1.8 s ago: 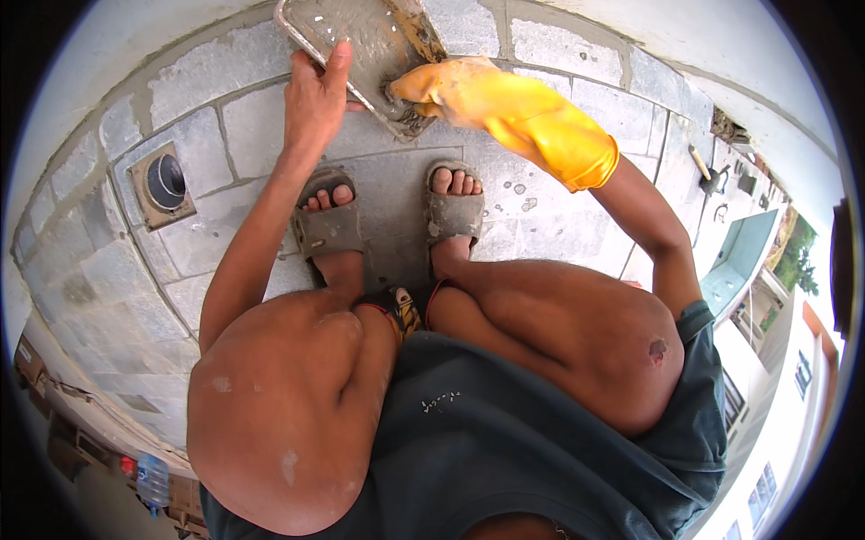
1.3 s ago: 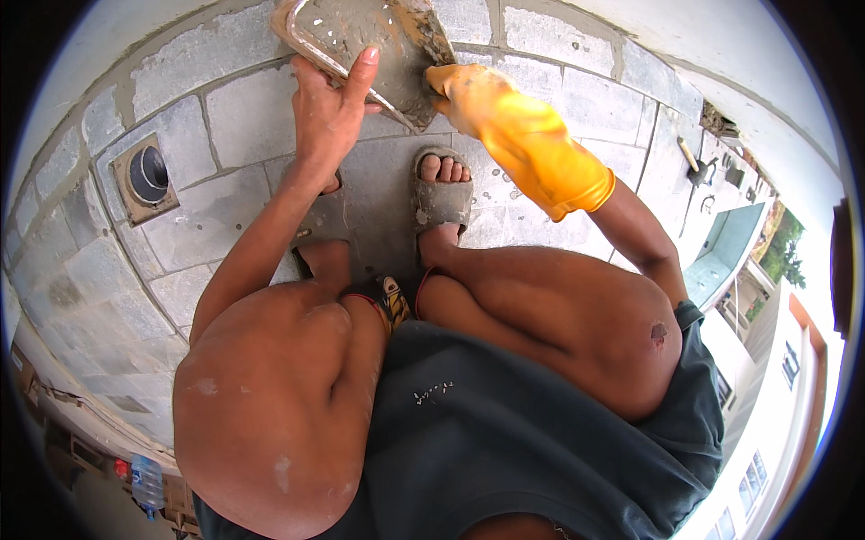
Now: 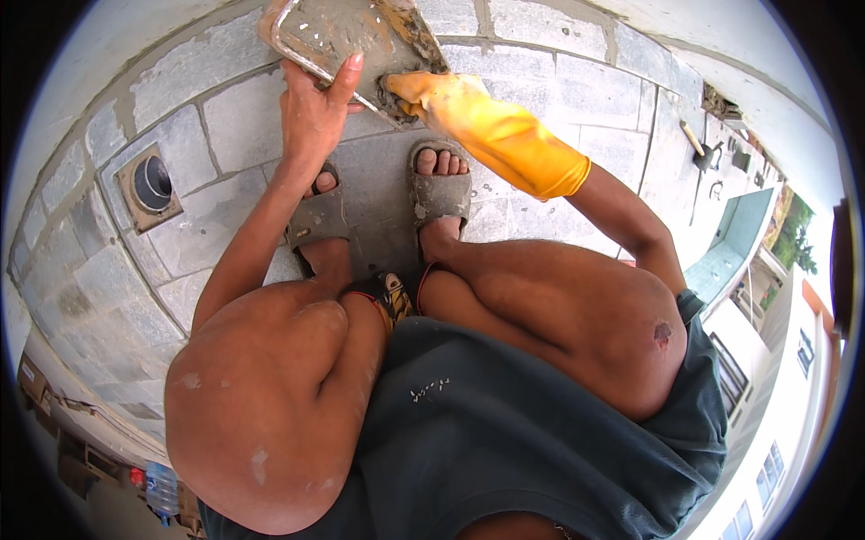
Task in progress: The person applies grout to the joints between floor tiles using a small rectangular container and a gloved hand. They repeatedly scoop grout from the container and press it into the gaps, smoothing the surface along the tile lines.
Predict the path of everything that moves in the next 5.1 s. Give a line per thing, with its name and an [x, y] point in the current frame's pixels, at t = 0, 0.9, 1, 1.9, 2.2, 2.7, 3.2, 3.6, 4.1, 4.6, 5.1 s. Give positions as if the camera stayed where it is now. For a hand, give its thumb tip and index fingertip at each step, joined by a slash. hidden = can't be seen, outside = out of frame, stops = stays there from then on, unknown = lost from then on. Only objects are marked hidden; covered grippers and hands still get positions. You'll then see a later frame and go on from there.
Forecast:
rectangular plastic grout container: [354, 46] [374, 57] [380, 64] [394, 50] [390, 52] [384, 45] [367, 66] [367, 18] [670, 165] [594, 123] [556, 85]
small grout-soaked sponge: [388, 90] [439, 98] [448, 105] [437, 88] [425, 113] [398, 94] [448, 147] [540, 168] [769, 305] [808, 282] [735, 23]
left hand: [358, 56]/[315, 46] [360, 53]/[338, 65] [361, 56]/[344, 68] [396, 52]/[352, 58] [390, 55]/[346, 63] [375, 53]/[339, 55] [332, 62]/[324, 75] outside/[311, 35] unknown
right hand: [417, 106]/[400, 86] [491, 116]/[445, 100] [505, 119]/[458, 105] [482, 119]/[446, 93] [432, 127]/[429, 108] [426, 109]/[410, 85] [477, 165]/[450, 139] [567, 194]/[535, 140] [736, 331]/[760, 274] [788, 314]/[801, 244] [754, 107]/[733, 9]

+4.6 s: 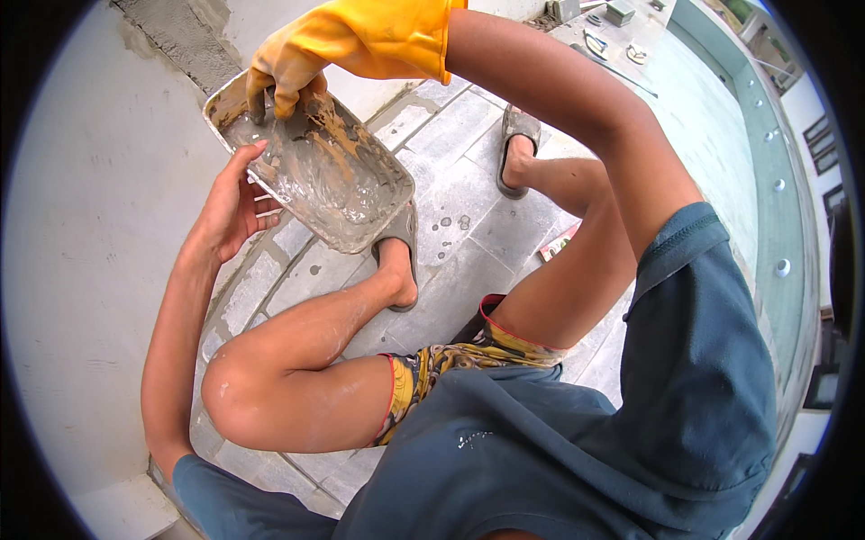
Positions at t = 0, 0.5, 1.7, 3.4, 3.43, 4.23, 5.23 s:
rectangular plastic grout container: [311, 165] [329, 161] [339, 134] [328, 183] [320, 186] [316, 208] [319, 215]
small grout-soaked sponge: [274, 103] [249, 114] [360, 116] [377, 123] [380, 110] [371, 68] [377, 64]
left hand: [265, 140]/[281, 162] [286, 158]/[318, 162] [343, 159]/[332, 148] [311, 200]/[304, 196] [307, 204]/[299, 200] [291, 219]/[293, 217] [296, 230]/[296, 223]
right hand: [300, 100]/[279, 101] [269, 113]/[254, 100] [371, 122]/[363, 104] [393, 123]/[380, 116] [396, 111]/[384, 105] [370, 78]/[371, 67] [383, 74]/[379, 70]

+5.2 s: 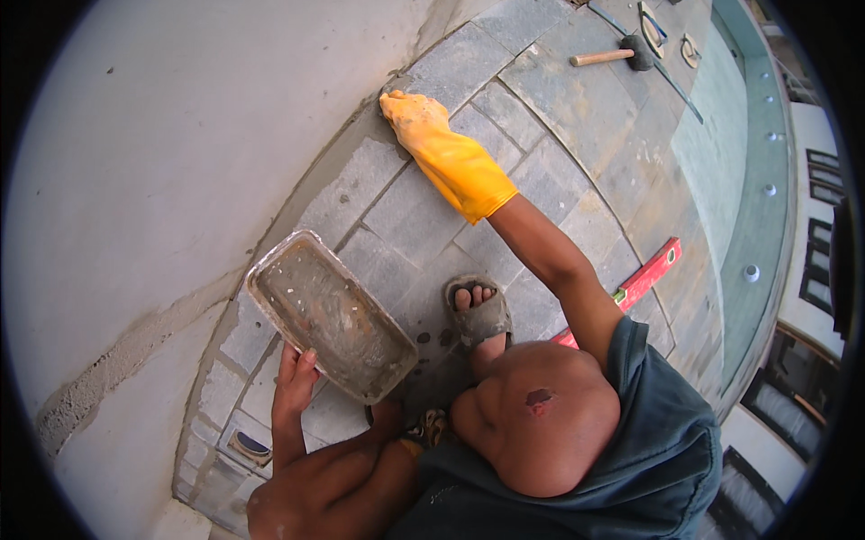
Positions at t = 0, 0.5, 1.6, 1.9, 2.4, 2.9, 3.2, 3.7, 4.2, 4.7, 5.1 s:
small grout-soaked sponge: [385, 100] [379, 100] [395, 78] [357, 118] [368, 106] [400, 85] [354, 122] hidden hidden hidden hidden
right hand: [395, 115]/[389, 108] [398, 113]/[387, 103] [404, 96]/[403, 89] [373, 138]/[367, 120] [392, 87]/[402, 82] [410, 96]/[409, 79] [380, 153]/[364, 141] [387, 114]/[384, 108] [382, 135]/[377, 121] [413, 69]/[416, 66] [383, 150]/[373, 136]

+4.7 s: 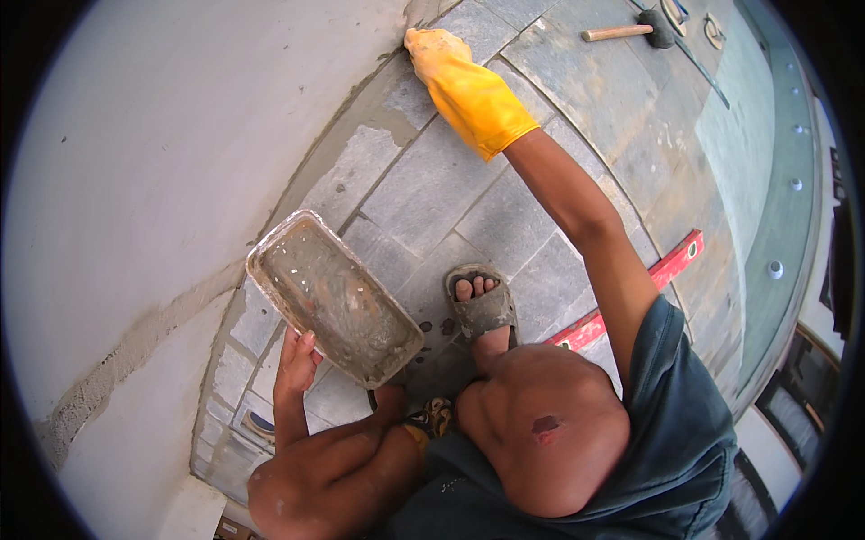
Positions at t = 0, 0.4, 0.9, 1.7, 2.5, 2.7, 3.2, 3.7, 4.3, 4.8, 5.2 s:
rectangular plastic grout container: [334, 298] [339, 293] [348, 264] [365, 264] [371, 280] [361, 288] [346, 321] [342, 319] [344, 317] [338, 321] [344, 316]
small grout-soaked sponge: hidden hidden [366, 250] [407, 326] [435, 143] [447, 65] [409, 63] [446, 42] [391, 83] [346, 147] [459, 23]
left hand: [310, 330]/[309, 309] [312, 318]/[315, 299] [343, 292]/[326, 266] [369, 292]/[355, 272] [348, 305]/[343, 282] [339, 313]/[334, 292] [319, 346]/[322, 330] [310, 346]/[318, 332] [312, 343]/[318, 327] stops
right hand: [416, 47]/[420, 44] [384, 135]/[372, 119] [396, 266]/[367, 242] [434, 341]/[415, 316] [458, 142]/[450, 133] [451, 64]/[454, 59] [410, 79]/[410, 67] [441, 54]/[442, 35] [389, 91]/[389, 77] [355, 150]/[351, 130] [447, 31]/[455, 16]

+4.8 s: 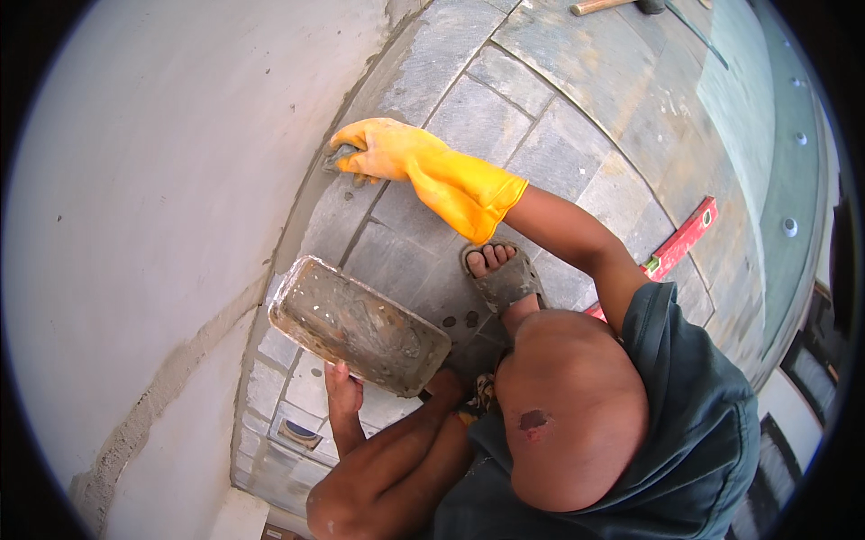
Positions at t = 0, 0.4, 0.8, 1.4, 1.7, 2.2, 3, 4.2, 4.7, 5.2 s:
small grout-soaked sponge: [339, 158] [438, 9] [403, 36] [382, 89] outside [426, 20] outside [431, 19] [412, 34] [396, 62]
right hand: [349, 160]/[342, 139] [426, 19]/[432, 1] [404, 43]/[408, 31] [380, 97]/[387, 81] [457, 2]/outside [428, 31]/[425, 16] [441, 2]/outside [430, 28]/[433, 8] [405, 44]/[418, 33] [394, 69]/[398, 49]

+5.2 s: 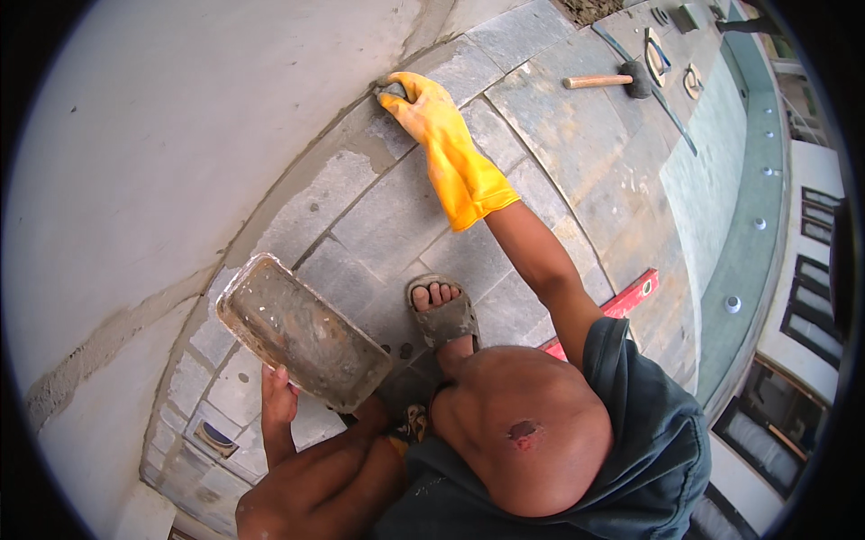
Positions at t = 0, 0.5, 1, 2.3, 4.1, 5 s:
rectangular plastic grout container: [304, 332] [302, 335] [302, 332] [312, 288] [302, 290] [309, 292]
small grout-soaked sponge: [389, 92] [417, 63] [393, 90] [353, 264] [356, 303] [363, 327]
left hand: [277, 367]/[279, 347] [275, 366]/[280, 349] [275, 366]/[278, 349] [301, 321]/[288, 296] [317, 326]/[290, 308] [318, 333]/[292, 311]
right hand: [386, 98]/[394, 80] [409, 69]/[426, 59] [388, 94]/[398, 79] [346, 288]/[358, 261] [380, 317]/[361, 302] [381, 338]/[363, 329]

